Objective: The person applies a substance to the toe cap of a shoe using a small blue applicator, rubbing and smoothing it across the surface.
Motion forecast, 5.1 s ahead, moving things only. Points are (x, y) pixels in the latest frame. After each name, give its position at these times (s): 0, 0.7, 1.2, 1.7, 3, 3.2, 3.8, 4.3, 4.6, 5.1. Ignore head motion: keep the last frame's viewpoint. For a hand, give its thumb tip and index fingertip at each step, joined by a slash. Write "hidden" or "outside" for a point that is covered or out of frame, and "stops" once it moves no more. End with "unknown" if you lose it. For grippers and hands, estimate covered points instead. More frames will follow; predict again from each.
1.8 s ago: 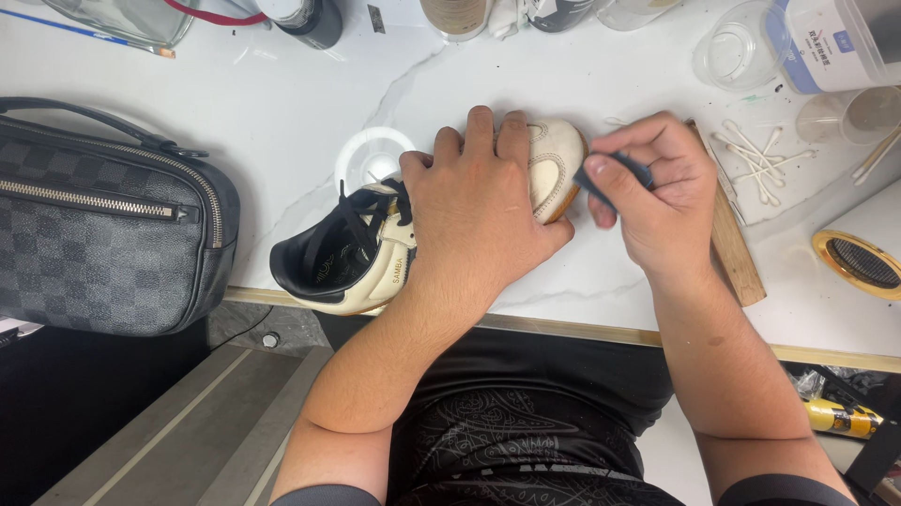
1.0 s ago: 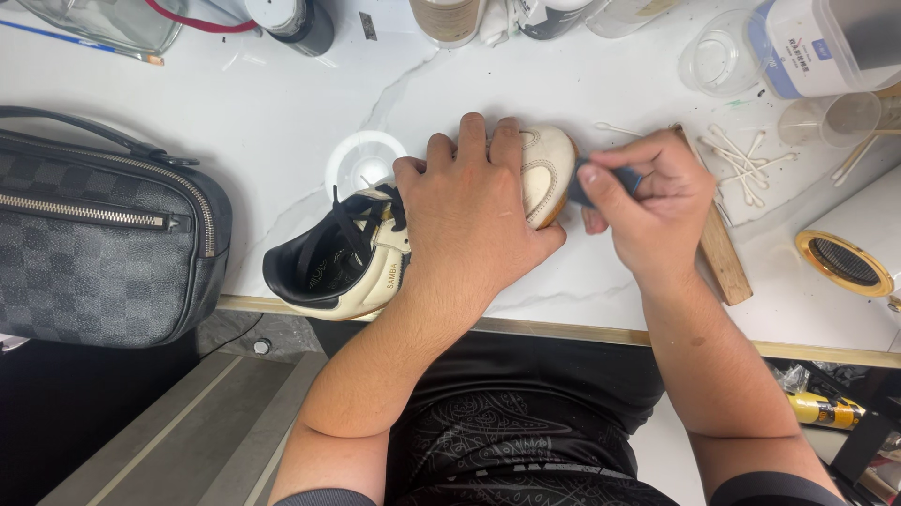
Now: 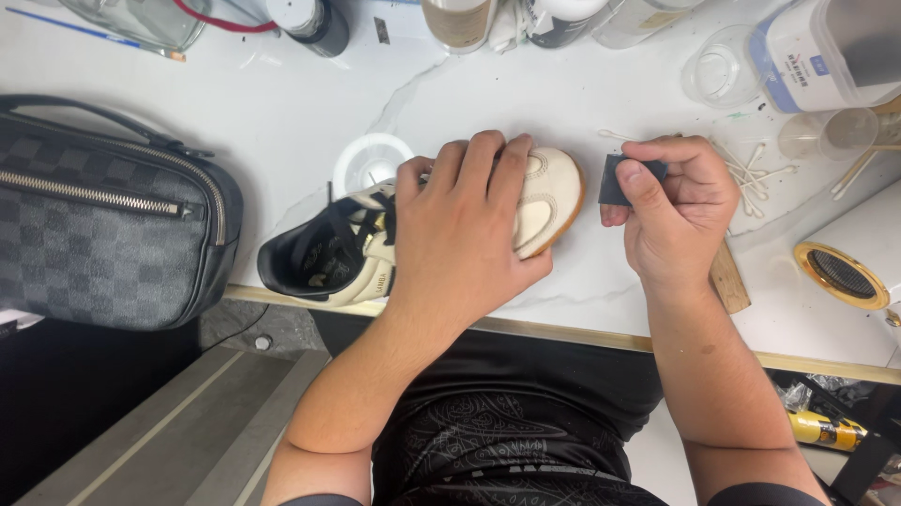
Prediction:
cream sneaker with black stripes: (420, 231) (402, 206) (399, 170) (396, 172) (368, 173) (346, 171) (341, 174) (340, 171) stops
small blue and dark gray applicator pad: (631, 180) (634, 154) (588, 148) (581, 149) (577, 182) (550, 202) (528, 226) (525, 225) stops
left hand: (537, 251)/(516, 144) (518, 264)/(536, 145) (510, 230)/(539, 132) (509, 231)/(541, 130) (451, 239)/(465, 201) (453, 267)/(432, 216) (441, 227)/(449, 214) (438, 227)/(448, 209) stops
right hand: (630, 166)/(636, 163) (630, 180)/(646, 178) (591, 168)/(585, 150) (577, 174)/(572, 166) (572, 192)/(579, 169) (544, 214)/(553, 187) (523, 247)/(521, 220) (515, 245)/(513, 205) (512, 245)/(518, 211) (507, 243)/(524, 216)

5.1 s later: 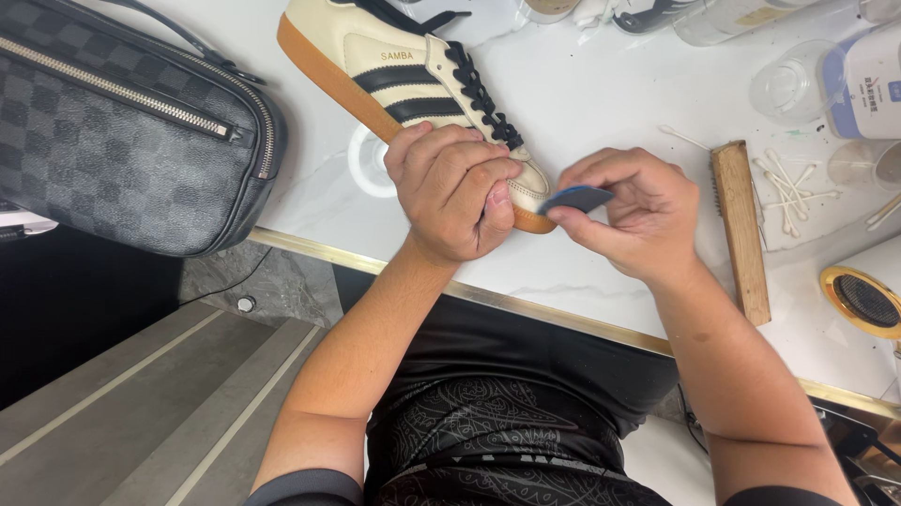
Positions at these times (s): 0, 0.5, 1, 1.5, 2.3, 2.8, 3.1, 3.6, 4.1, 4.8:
small blue and dark gray applicator pad: (576, 200) (588, 203) (569, 200) (584, 203) (557, 186) (572, 199) (543, 183) (553, 193) (578, 197) (590, 209)
left hand: (509, 179)/(514, 167) (508, 179)/(515, 164) (507, 179)/(516, 165) (506, 178)/(515, 164) (434, 140)/(450, 118) (429, 148)/(451, 121) stops
right hand: (557, 215)/(584, 188) (563, 213)/(593, 190) (554, 219)/(579, 192) (560, 216)/(585, 189) (537, 206)/(558, 175) (549, 212)/(567, 187) (527, 203)/(548, 176) (534, 207)/(553, 182) (557, 214)/(572, 189) (566, 217)/(584, 206)

